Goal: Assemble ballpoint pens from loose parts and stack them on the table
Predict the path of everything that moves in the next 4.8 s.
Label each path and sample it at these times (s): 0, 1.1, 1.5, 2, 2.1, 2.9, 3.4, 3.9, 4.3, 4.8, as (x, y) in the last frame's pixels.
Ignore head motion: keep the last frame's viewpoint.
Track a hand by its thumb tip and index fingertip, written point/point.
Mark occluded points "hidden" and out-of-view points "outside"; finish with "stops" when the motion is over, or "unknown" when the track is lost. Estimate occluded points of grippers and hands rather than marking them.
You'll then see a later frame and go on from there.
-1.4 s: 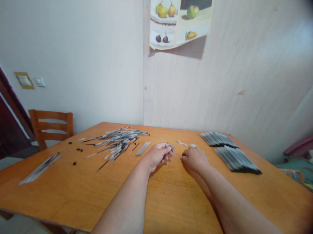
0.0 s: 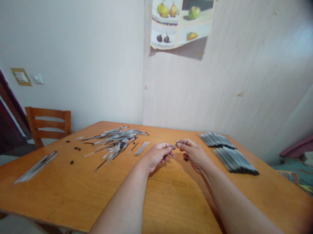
right hand: (179, 144)/(178, 145) (177, 145)/(177, 145) (178, 145)/(176, 145) (176, 144)/(179, 150) (178, 143)/(177, 148) (177, 143)/(179, 150) stops

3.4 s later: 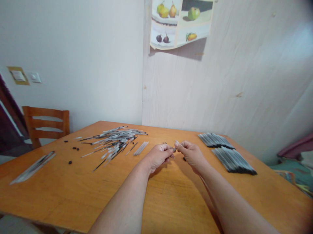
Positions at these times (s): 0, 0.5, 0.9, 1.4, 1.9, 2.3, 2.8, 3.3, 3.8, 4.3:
clear pen barrel: (169, 153) (169, 153) (169, 153) (169, 153) (169, 152) (170, 152) (174, 151) (174, 153) (176, 151) (162, 142)
small black end plug: (176, 149) (177, 149) (177, 150) (177, 147) (176, 147) (176, 147) (180, 144) (182, 144) (182, 145) (162, 130)
left hand: (177, 150)/(175, 155) (177, 150)/(174, 154) (177, 149)/(175, 154) (177, 149)/(175, 154) (177, 149)/(174, 153) (176, 148)/(175, 152) (176, 154)/(174, 158) (175, 151)/(176, 157) (178, 155)/(175, 159) (166, 142)/(164, 145)
right hand: (176, 143)/(179, 151) (177, 143)/(180, 152) (177, 143)/(179, 151) (178, 142)/(178, 151) (177, 143)/(177, 151) (177, 143)/(178, 149) (181, 141)/(182, 149) (182, 141)/(183, 148) (183, 140)/(183, 148) (192, 140)/(191, 143)

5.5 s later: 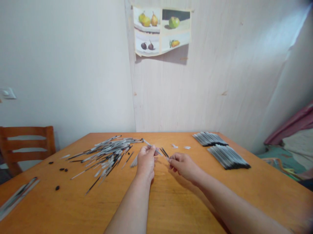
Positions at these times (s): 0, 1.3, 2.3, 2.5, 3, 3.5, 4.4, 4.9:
clear pen barrel: (153, 148) (157, 148) (158, 148) (158, 148) (161, 150) (173, 153) (174, 151) (190, 148)
small black end plug: (143, 139) (148, 139) (149, 140) (149, 139) (153, 139) hidden hidden hidden
clear pen tip cone: (169, 160) (168, 159) (170, 159) (169, 158) (171, 162) (168, 156) (164, 148) (179, 143)
left hand: (156, 145)/(154, 147) (163, 147)/(160, 149) (165, 147)/(162, 150) (164, 147)/(162, 149) (165, 148)/(164, 150) (174, 158)/(176, 157) (160, 155)/(160, 146) (160, 154)/(159, 147)
right hand: (169, 161)/(170, 165) (168, 160)/(169, 163) (171, 160)/(171, 164) (170, 159)/(171, 164) (176, 152)/(176, 158) (182, 147)/(178, 144) (186, 155)/(186, 158) (201, 153)/(202, 156)

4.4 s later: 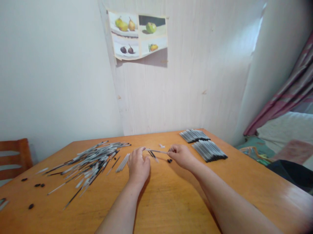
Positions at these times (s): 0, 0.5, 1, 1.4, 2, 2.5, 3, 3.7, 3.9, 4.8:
clear pen barrel: (159, 151) (174, 147) (205, 149) (203, 150) (201, 152) (200, 152) hidden hidden hidden hidden
clear pen tip cone: (149, 150) (164, 143) hidden hidden hidden hidden hidden hidden hidden hidden
clear pen barrel: hidden hidden hidden hidden hidden hidden hidden (128, 158) (127, 158) (134, 150)
left hand: (146, 157)/(145, 148) (146, 156)/(145, 149) (145, 156)/(145, 150) (146, 156)/(146, 151) (145, 156)/(146, 153) (142, 155)/(142, 150) (124, 159)/(125, 157) (126, 164)/(127, 163) (128, 164)/(129, 162) (136, 151)/(135, 149)
right hand: (170, 154)/(170, 157) (184, 150)/(185, 154) (211, 150)/(212, 154) (212, 153)/(212, 156) (211, 156)/(213, 159) (208, 152)/(210, 156) (193, 157)/(194, 160) (187, 160)/(189, 163) (186, 161)/(188, 164) (161, 161)/(160, 164)

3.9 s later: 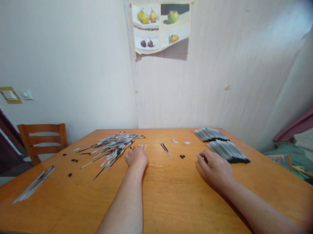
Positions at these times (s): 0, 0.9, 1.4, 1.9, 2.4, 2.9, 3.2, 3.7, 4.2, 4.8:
clear pen barrel: (141, 148) (148, 141) (150, 141) (146, 156) (152, 159) (154, 154) (156, 144) (157, 146) stops
black ink refill: (165, 150) (165, 150) (165, 149) (162, 152) (155, 145) (163, 136) (170, 135) (168, 139) hidden hidden
left hand: (142, 153)/(143, 152) (151, 142)/(149, 140) (146, 137)/(145, 137) (144, 138)/(144, 143) (157, 143)/(156, 146) (159, 143)/(160, 141) (157, 146)/(161, 142) (158, 147)/(162, 145) (160, 150)/(165, 147) (159, 150)/(163, 147)
right hand: (200, 158)/(202, 161) (173, 155)/(172, 157) (170, 154)/(170, 155) (167, 154)/(169, 157) (162, 152)/(164, 153) (173, 135)/(172, 136) (183, 129)/(182, 133) (178, 132)/(178, 136) (186, 134)/(184, 136) (189, 154)/(186, 154)

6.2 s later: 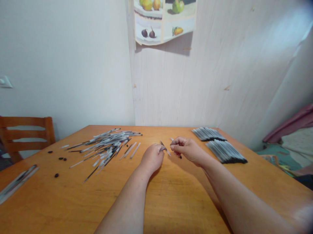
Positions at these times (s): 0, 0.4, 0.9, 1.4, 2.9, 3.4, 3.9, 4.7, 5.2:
clear pen barrel: (162, 149) (163, 150) (164, 151) (164, 152) (165, 152) (165, 152) (166, 149) (167, 150) (154, 142)
small black end plug: (171, 146) (169, 148) (167, 150) (166, 151) (168, 150) (168, 151) (170, 146) (174, 142) (153, 130)
left hand: (162, 152)/(167, 153) (163, 153)/(167, 156) (163, 154)/(167, 157) (163, 154)/(167, 156) (165, 154)/(169, 157) (165, 155)/(170, 157) (169, 153)/(173, 151) (169, 153)/(167, 156) (159, 140)/(159, 144)
right hand: (172, 148)/(173, 148) (172, 150)/(170, 149) (171, 151)/(169, 151) (171, 153)/(168, 152) (168, 147)/(172, 155) (168, 148)/(173, 155) (171, 145)/(174, 150) (175, 138)/(177, 145) (192, 139)/(189, 139)

